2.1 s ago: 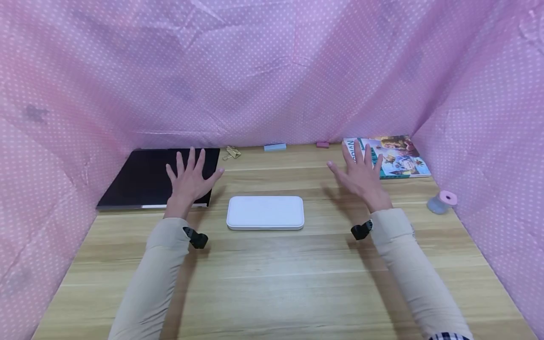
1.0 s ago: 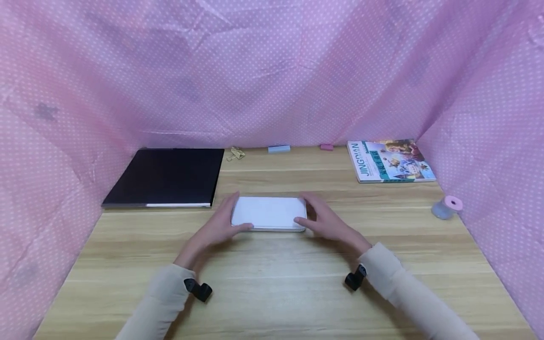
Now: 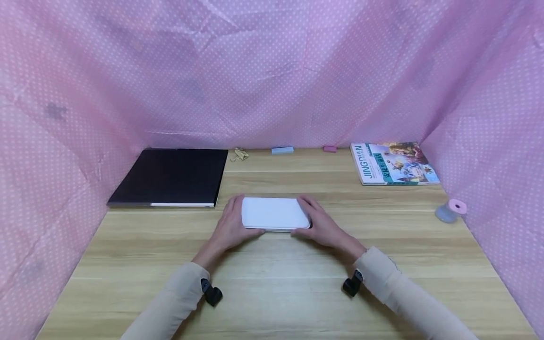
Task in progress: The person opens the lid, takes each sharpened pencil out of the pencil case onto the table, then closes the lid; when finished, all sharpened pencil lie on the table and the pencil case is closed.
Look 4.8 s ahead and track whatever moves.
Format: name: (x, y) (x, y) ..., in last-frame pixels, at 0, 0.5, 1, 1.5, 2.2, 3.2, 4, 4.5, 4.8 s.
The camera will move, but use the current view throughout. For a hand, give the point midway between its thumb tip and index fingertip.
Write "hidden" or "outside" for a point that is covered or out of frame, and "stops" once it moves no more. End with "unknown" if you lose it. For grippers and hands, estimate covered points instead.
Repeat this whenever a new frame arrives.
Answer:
white plastic pencil case: (275, 214) (275, 214) (275, 214) (275, 214) (272, 214) (273, 202) stops
right hand: (292, 215) (293, 215) (293, 216) (293, 216) (297, 212) (305, 186) (297, 201) (291, 212) (289, 212)

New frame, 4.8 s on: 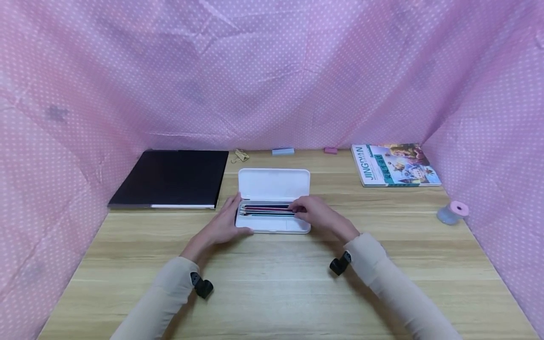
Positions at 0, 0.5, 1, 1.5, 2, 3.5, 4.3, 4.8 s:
black and silver striped pencil: (272, 212) (276, 209) (309, 201) (347, 201) (346, 202) stops
right hand: (290, 214) (292, 212) (330, 207) (366, 205) (365, 203) (290, 219) stops

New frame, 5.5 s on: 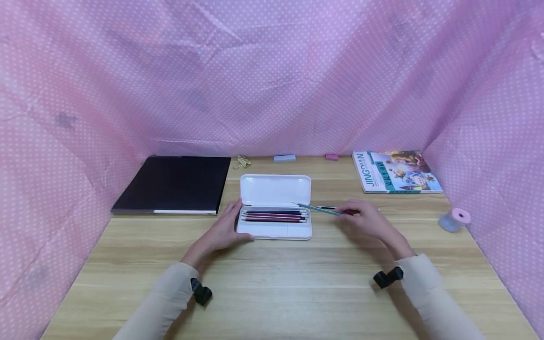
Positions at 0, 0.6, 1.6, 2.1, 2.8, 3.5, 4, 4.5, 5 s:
teal pencil: (326, 211) (358, 217) (355, 219) stops
dark blue pencil: hidden hidden hidden hidden hidden (273, 213) (276, 211) (326, 214) (358, 228)
right hand: (338, 216) (370, 220) (367, 219) (339, 212) (295, 215) (290, 216) (294, 216) (346, 221) (379, 233)

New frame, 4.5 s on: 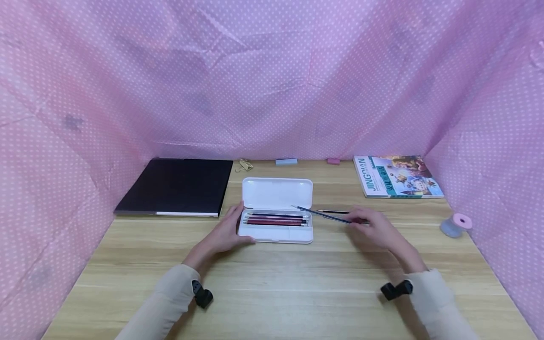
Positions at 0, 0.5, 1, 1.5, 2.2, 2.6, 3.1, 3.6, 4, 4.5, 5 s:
dark blue pencil: (328, 216) (359, 230) stops
pink pencil: hidden hidden hidden hidden hidden (278, 218) (278, 218) (293, 216) (334, 228) (363, 241) (363, 242)
right hand: (347, 224) (380, 237) (380, 235) (353, 220) (290, 223) (289, 222) (290, 223) (309, 221) (347, 234) (380, 247) (381, 246)

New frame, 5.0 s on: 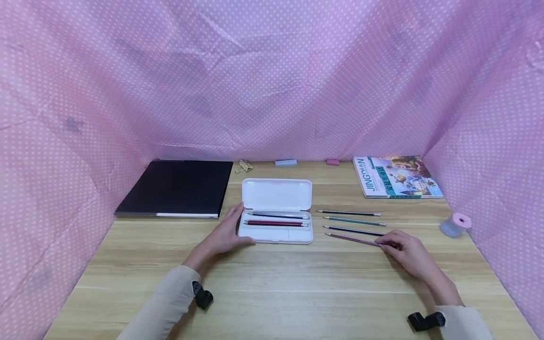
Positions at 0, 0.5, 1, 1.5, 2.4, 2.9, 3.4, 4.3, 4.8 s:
navy and silver striped pencil: (277, 215) (277, 215) (277, 215) (277, 215) (275, 220) (275, 222) (277, 218) (340, 238) (364, 253)
right hand: (380, 246) (377, 243) (331, 226) (290, 224) (287, 224) (286, 224) (288, 221) (349, 243) (376, 260)

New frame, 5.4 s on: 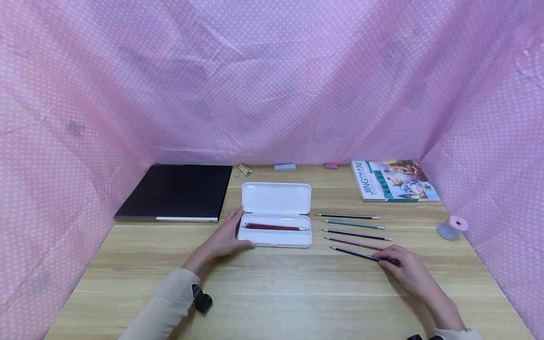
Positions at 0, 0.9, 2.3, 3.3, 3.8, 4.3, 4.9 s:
navy and silver striped pencil: (365, 256) (354, 252) stops
red pencil: (274, 226) (274, 226) (274, 228) (292, 225) (338, 247) (364, 265) (369, 266)
right hand: (378, 262) (336, 236) (286, 232) (308, 231) (356, 253) (382, 273) (388, 276)

